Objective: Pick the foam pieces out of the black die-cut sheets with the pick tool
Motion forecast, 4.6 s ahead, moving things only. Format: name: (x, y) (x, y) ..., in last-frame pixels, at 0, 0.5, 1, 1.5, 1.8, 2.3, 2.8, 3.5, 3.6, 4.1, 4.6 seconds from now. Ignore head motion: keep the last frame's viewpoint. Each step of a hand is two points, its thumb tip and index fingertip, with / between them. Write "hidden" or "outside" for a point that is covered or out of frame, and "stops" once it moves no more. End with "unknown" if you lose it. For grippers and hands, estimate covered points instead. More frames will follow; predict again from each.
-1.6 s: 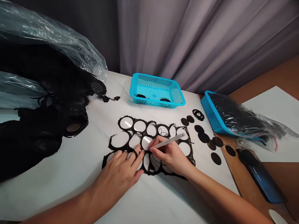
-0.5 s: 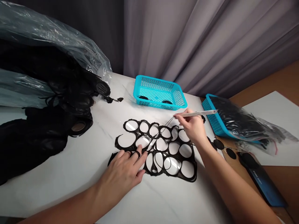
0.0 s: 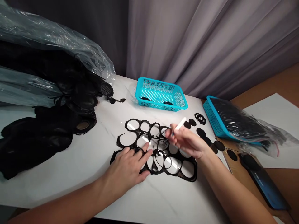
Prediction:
white flat pick tool: (178, 127) (184, 120) (194, 118) (207, 116) (186, 139) (184, 140) (185, 141) (183, 129) (182, 130) (182, 132) (179, 141)
bunch of thin black foam rings: (139, 150) (139, 150) (139, 150) (138, 148) (165, 149) (162, 151) (161, 151) (153, 139) stops
left hand: (144, 168)/(152, 152) (145, 170)/(151, 152) (143, 168)/(151, 152) (146, 168)/(151, 151) (160, 137)/(165, 144) unknown
right hand: (175, 128)/(176, 129) (171, 116)/(174, 116) (181, 114)/(183, 113) (189, 114)/(192, 116) (176, 142)/(180, 146) (176, 141)/(179, 146) (180, 144)/(182, 149) (169, 132)/(169, 134) (168, 133)/(168, 136) (168, 134)/(169, 138) (168, 137)/(168, 139)

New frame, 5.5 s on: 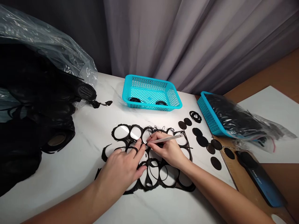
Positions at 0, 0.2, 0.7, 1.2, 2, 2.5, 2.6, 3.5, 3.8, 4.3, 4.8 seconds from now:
white flat pick tool: (164, 139) (163, 140) (166, 137) (164, 138) (160, 149) (164, 138) (164, 138) (159, 159) (164, 145) (177, 133) (189, 151)
bunch of thin black foam rings: (132, 149) (132, 149) (132, 149) (132, 150) (132, 149) (132, 149) (132, 149) (133, 149) (133, 148) (131, 152) (113, 146)
left hand: (139, 162)/(143, 146) (139, 161)/(144, 146) (139, 161)/(143, 147) (138, 161)/(144, 147) (138, 158)/(143, 147) (137, 159)/(144, 146) (137, 159)/(144, 146) (138, 158)/(143, 146) (137, 159)/(143, 147) (140, 168)/(148, 158) (123, 160)/(128, 145)
right hand: (150, 143)/(151, 146) (149, 144)/(152, 147) (153, 138)/(153, 141) (149, 143)/(151, 146) (152, 141)/(152, 146) (149, 143)/(151, 146) (149, 143)/(151, 146) (150, 145)/(148, 149) (151, 141)/(152, 144) (159, 139)/(163, 141) (173, 159)/(179, 160)

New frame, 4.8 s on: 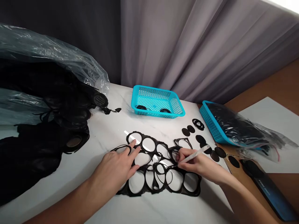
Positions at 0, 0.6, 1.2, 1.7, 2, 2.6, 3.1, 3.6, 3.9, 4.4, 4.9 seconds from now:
white flat pick tool: (194, 155) (195, 152) (162, 146) (157, 166) (157, 162) (174, 141) (151, 136) (153, 138) (153, 139) (155, 141) (236, 117)
bunch of thin black foam rings: (122, 149) (126, 150) (127, 151) (127, 152) (127, 152) (126, 153) (118, 154) (119, 153) (119, 153) (118, 152) (113, 136)
left hand: (132, 162)/(137, 149) (134, 164)/(142, 150) (136, 164)/(143, 152) (135, 164)/(143, 152) (134, 163)/(142, 151) (132, 169)/(140, 150) (129, 170)/(133, 148) (130, 168)/(136, 150) (130, 167)/(136, 149) (129, 166)/(135, 150) (126, 149)/(129, 143)
right hand: (179, 163)/(185, 164) (194, 152)/(194, 153) (149, 149)/(152, 153) (150, 154)/(145, 155) (154, 152)/(149, 153) (157, 145)/(160, 149) (138, 145)/(140, 146) (139, 147)/(140, 147) (140, 147)/(141, 148) (143, 134)/(142, 136) (201, 113)/(202, 117)

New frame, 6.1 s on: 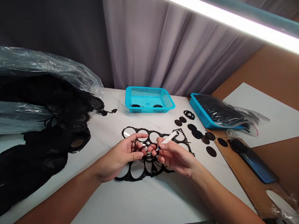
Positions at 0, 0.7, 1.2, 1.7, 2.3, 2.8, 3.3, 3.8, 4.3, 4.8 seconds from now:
white flat pick tool: (168, 139) (167, 140) (163, 143) (282, 134) (260, 151) (226, 147) (235, 141) (233, 141) (229, 141) (228, 141)
black die-cut sheet with empty holes: (153, 155) (153, 155) (148, 150) (203, 139) (209, 144) (205, 144) (205, 147) stops
bunch of thin black foam rings: (139, 148) (136, 145) (127, 125) (120, 108) (157, 102) (153, 104) (154, 106) stops
left hand: (147, 152)/(148, 137) (142, 143)/(144, 128) unknown
right hand: (159, 147)/(161, 146) (156, 147)/(159, 149) (153, 154)/(157, 155) (253, 124)/(249, 128) (230, 135)/(226, 138) (212, 138)/(210, 140) (219, 138)/(220, 143) (214, 144)/(218, 151) (211, 141)/(213, 150) (211, 141)/(214, 150)

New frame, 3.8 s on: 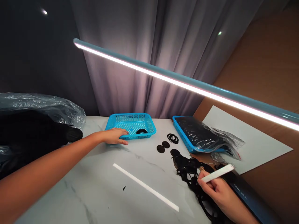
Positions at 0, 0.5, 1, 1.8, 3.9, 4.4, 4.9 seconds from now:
white flat pick tool: (217, 174) (214, 173) (213, 174) (211, 174) hidden hidden outside
black die-cut sheet with filled circles: (19, 172) (19, 172) (19, 172) (19, 172) outside outside (106, 202)
single thin black foam ring: hidden hidden (127, 124) (124, 130) hidden hidden hidden
left hand: (128, 143)/(129, 136) (130, 134)/(127, 133) (130, 123)/(128, 124) (124, 129)/(126, 122) outside (101, 178)/(99, 175) outside

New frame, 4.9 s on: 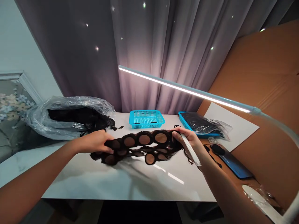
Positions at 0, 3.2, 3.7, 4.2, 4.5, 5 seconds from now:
white flat pick tool: (190, 149) hidden hidden (211, 169) (196, 164) (194, 167)
black die-cut sheet with filled circles: (139, 147) (145, 155) stops

